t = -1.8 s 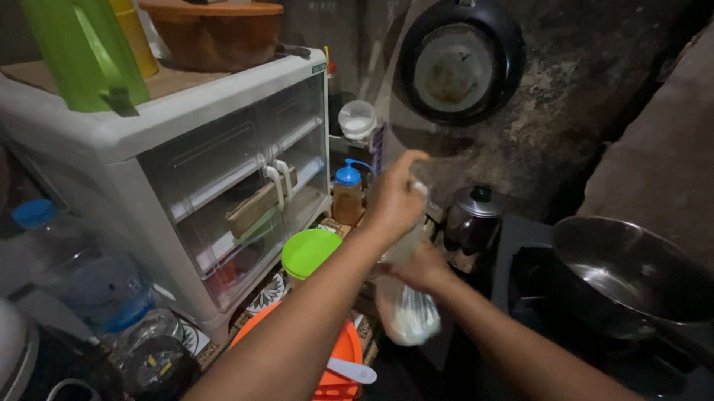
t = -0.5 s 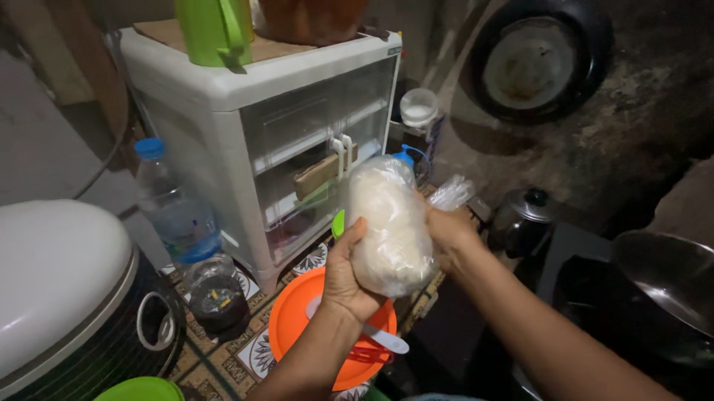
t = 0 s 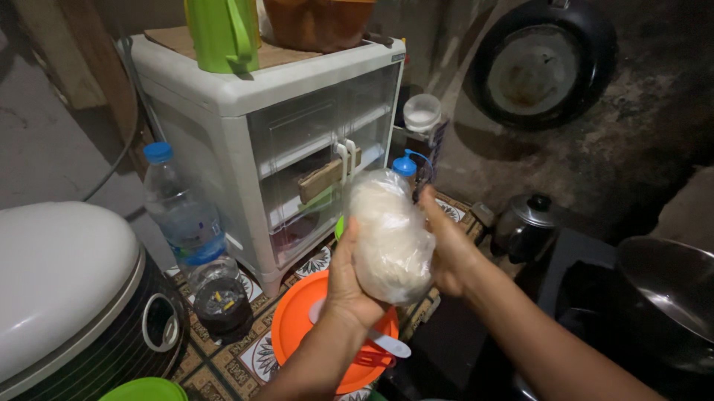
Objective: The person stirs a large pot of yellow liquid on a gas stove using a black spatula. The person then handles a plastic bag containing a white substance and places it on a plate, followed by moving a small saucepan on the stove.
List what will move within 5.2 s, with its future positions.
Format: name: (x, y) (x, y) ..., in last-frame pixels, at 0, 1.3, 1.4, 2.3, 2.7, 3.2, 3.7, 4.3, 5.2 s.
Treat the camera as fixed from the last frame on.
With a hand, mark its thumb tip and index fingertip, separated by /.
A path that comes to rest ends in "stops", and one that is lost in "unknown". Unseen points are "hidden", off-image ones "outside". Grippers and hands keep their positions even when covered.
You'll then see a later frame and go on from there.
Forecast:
clear plastic bag of white food: (389, 237) (287, 335) (285, 339) (272, 329) (273, 320) (260, 324) (252, 314) (232, 300) (234, 300)
orange plastic plate: (334, 332) (358, 315) (357, 314) (377, 323) (383, 332) (374, 325) stops
white plastic rice spoon: (376, 338) (372, 309) (371, 308) (388, 315) (393, 323) (384, 319) stops
small red strainer: (369, 358) (349, 333) (348, 331) (370, 342) (373, 352) (356, 354) stops
clear water bottle with blue cap: (186, 219) (186, 219) (186, 219) (186, 219) (186, 219) (186, 219) (192, 209) (193, 202) (178, 199)
left hand: (351, 222)/(387, 216) (286, 317)/(297, 312) (282, 322)/(293, 318) (271, 311)/(280, 309) (270, 303)/(281, 300) (260, 306)/(272, 295) (251, 298)/(256, 288) (230, 286)/(227, 276) (229, 283)/(240, 277)
right hand: (430, 197)/(400, 220) (382, 277)/(391, 276) (401, 294)/(407, 298) (428, 325)/(434, 322) (386, 298)/(398, 274) (224, 202)/(222, 170) (180, 170)/(172, 143) (183, 152)/(172, 139) (214, 231)/(234, 183)

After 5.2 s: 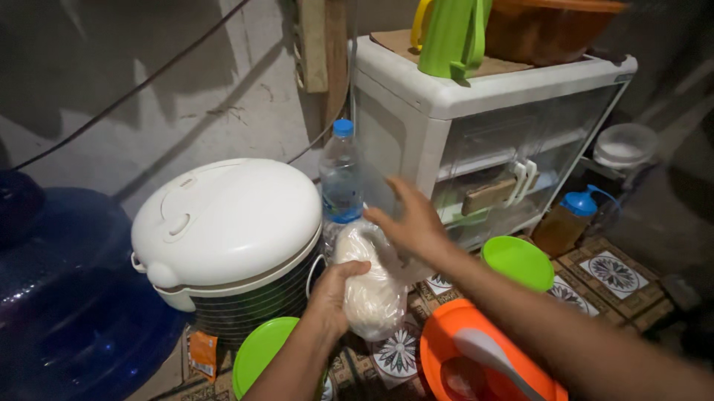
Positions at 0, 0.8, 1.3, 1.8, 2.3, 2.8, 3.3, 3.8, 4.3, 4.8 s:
clear plastic bag of white food: (369, 280) (415, 298) (422, 296) (423, 297) (388, 329) (392, 334) (390, 316) stops
orange plastic plate: (489, 359) (489, 359) (489, 359) (489, 359) (489, 359) (489, 359) (497, 349) (492, 353) (535, 354) (638, 390)
white plastic rice spoon: (494, 359) (494, 359) (494, 359) (494, 359) (494, 359) (494, 359) (500, 349) (498, 349) (543, 346) (650, 383)
small red strainer: (464, 379) hidden hidden hidden hidden hidden (480, 364) (482, 371) (520, 369) outside
left hand: (367, 264)/(372, 261) (371, 258)/(396, 267) (353, 246)/(375, 255) (367, 244)/(377, 261) (398, 292)/(397, 301) (392, 304)/(368, 300) (447, 319)/(435, 285) (426, 327)/(430, 311) (457, 314)/(470, 301) (532, 327)/(543, 308)
right hand: (368, 215)/(391, 177) (415, 280)/(401, 285) (421, 283)/(410, 285) (421, 284)/(407, 285) (392, 315)/(376, 317) (405, 331)/(392, 338) (558, 356)/(563, 352) outside outside outside

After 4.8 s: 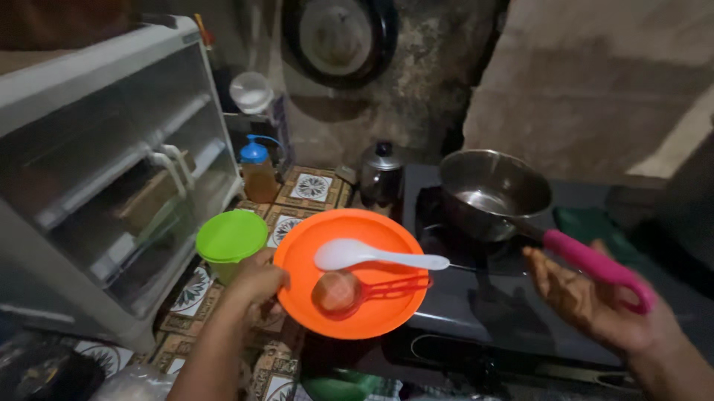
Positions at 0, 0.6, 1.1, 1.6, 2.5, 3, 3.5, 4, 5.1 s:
orange plastic plate: (350, 273) (408, 268) (449, 259) (441, 257) (455, 249) (459, 240) (457, 222) (470, 217) (470, 202)
white plastic rice spoon: (371, 255) (425, 250) (460, 244) (451, 240) (462, 232) (462, 226) (456, 208) (471, 205) (471, 190)
small red strainer: (346, 293) (397, 287) (436, 278) (424, 276) (438, 268) (441, 261) (440, 243) (454, 238) (460, 223)
steel saucepan with pink handle: (493, 195) (513, 204) (559, 183) (570, 189) (595, 186) (593, 182) (611, 169) (620, 180) (620, 180)
left hand: (286, 280)/(290, 258) (342, 266)/(344, 244) (381, 255)/(384, 238) (368, 255)/(371, 234) (384, 249)/(384, 229) (390, 243)/(388, 225) (387, 232)/(383, 215) (404, 223)/(404, 208) (409, 210)/(406, 198)
right hand: (596, 241)/(536, 253) (611, 248)/(595, 252) (668, 228)/(643, 230) (677, 232)/(654, 233) (630, 199)/(626, 201) (642, 192)/(607, 201) (668, 205)/(601, 206) (638, 219)/(600, 217) (523, 247)/(530, 237)

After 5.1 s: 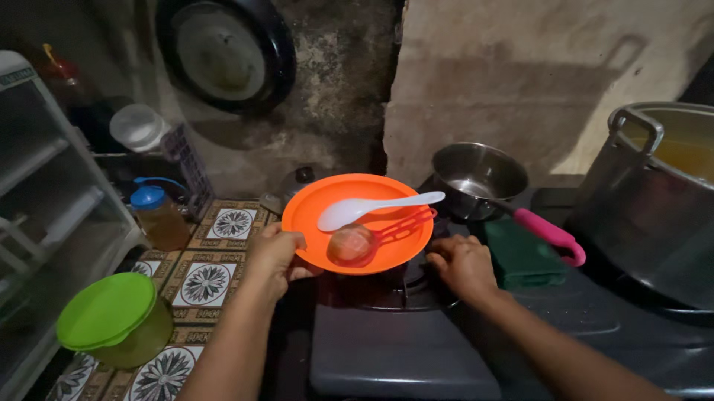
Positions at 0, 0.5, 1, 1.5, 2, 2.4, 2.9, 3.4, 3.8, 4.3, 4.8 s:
orange plastic plate: (357, 223) (335, 216) (335, 216) (330, 216) (327, 215) (323, 215) (317, 214) (307, 212) (304, 212) (305, 216) (308, 218)
white plastic rice spoon: (370, 205) (349, 198) (348, 198) (344, 197) (340, 198) (337, 196) (331, 195) (319, 193) (315, 193) (317, 196) (319, 199)
small red strainer: (360, 243) (341, 236) (340, 236) (337, 236) (333, 236) (329, 235) (323, 235) (314, 233) (310, 233) (313, 235) (315, 238)
dark green cloth: (522, 254) (522, 254) (502, 244) (452, 236) (412, 254) (410, 255) (389, 294) (388, 282) (392, 264) (375, 286) (415, 262)
left hand: (303, 240)/(301, 226) (282, 236)/(279, 221) (283, 236)/(282, 222) (281, 236)/(280, 222) (273, 239)/(271, 223) (269, 237)/(268, 225) (265, 237)/(262, 223) (254, 237)/(252, 223) (251, 237)/(249, 225) (252, 241)/(251, 228) (256, 244)/(254, 229)
right hand: (429, 256)/(435, 244) (392, 283)/(400, 284) (470, 259)/(493, 229) (451, 256)/(450, 237) (420, 265)/(415, 251) (417, 265)/(410, 249) (383, 286)/(388, 262) (390, 272)/(394, 252) (387, 240)/(387, 220) (366, 275)/(358, 257) (393, 232)/(389, 218)

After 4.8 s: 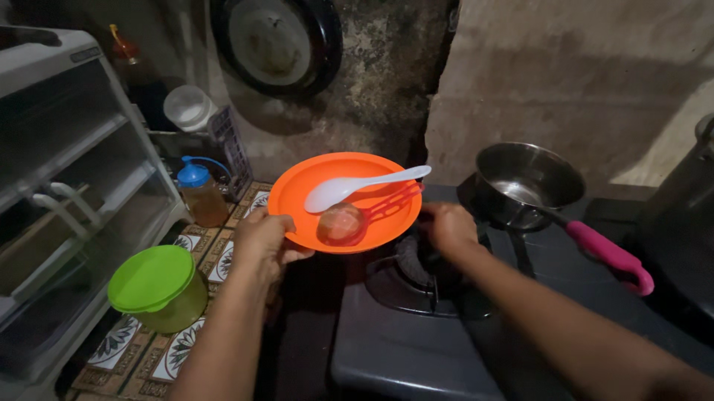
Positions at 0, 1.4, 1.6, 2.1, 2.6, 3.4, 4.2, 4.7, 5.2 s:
orange plastic plate: (345, 202) (332, 206) (331, 204) (336, 200) (345, 203) (340, 203) (331, 201) (331, 202) (325, 200)
white plastic rice spoon: (357, 184) (343, 190) (344, 186) (347, 181) (357, 185) (353, 185) (343, 183) stops
small red strainer: (350, 222) (338, 226) (339, 224) (343, 219) (350, 223) (347, 223) (338, 221) stops
dark green cloth: (448, 254) (457, 239) (459, 237) (554, 288) (575, 297) stops
left hand: (294, 221)/(292, 208) (282, 226)/(283, 214) (281, 224)/(282, 213) (286, 221)/(285, 211) (294, 222)/(293, 211) (290, 222)/(290, 210) (281, 222)/(279, 209) stops
right hand: (427, 224)/(424, 210) (462, 231)/(463, 222) (471, 227)/(458, 213) (550, 270)/(547, 254) (458, 251)/(465, 246) (429, 274)/(441, 276) (462, 253)/(465, 248) (386, 257)/(383, 253) (493, 265)/(500, 255)

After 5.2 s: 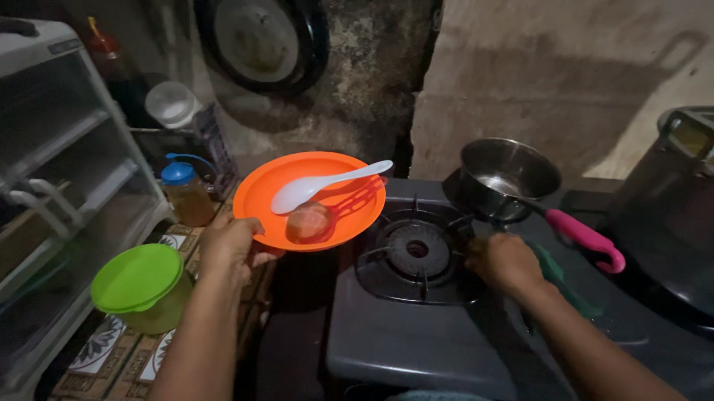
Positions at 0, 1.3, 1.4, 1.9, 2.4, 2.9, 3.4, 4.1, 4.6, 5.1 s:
orange plastic plate: (309, 200) (317, 199) (322, 199) (365, 215) (343, 219) (202, 240) (165, 258) (168, 261) (153, 260) (111, 292)
white plastic rice spoon: (321, 183) (330, 181) (334, 181) (377, 198) (353, 201) (210, 224) (173, 242) (171, 243) (153, 247) (112, 277)
small red strainer: (318, 219) (327, 219) (330, 219) (368, 235) (349, 238) (219, 259) (181, 273) (188, 276) (179, 272) (144, 304)
steel saucepan with pink handle: (509, 179) (503, 165) (506, 164) (511, 169) (524, 165) (428, 153) (404, 161) (352, 185) (338, 202) (377, 213)
left hand: (259, 224)/(258, 211) (265, 219)/(262, 210) (269, 218)/(266, 209) (311, 228)/(309, 213) (294, 239)/(295, 223) (162, 276)/(137, 264) (126, 295)/(128, 282) (140, 305)/(125, 283) (134, 299)/(76, 315) (371, 195)/(335, 130)
right hand: (473, 260)/(479, 251) (594, 200)/(571, 205) (601, 198)/(575, 205) (637, 213)/(602, 223) (654, 205)/(625, 214) (569, 191)/(545, 202) (556, 189)/(530, 200) (508, 209)/(483, 220) (499, 227)/(473, 242) (510, 256)/(484, 270)

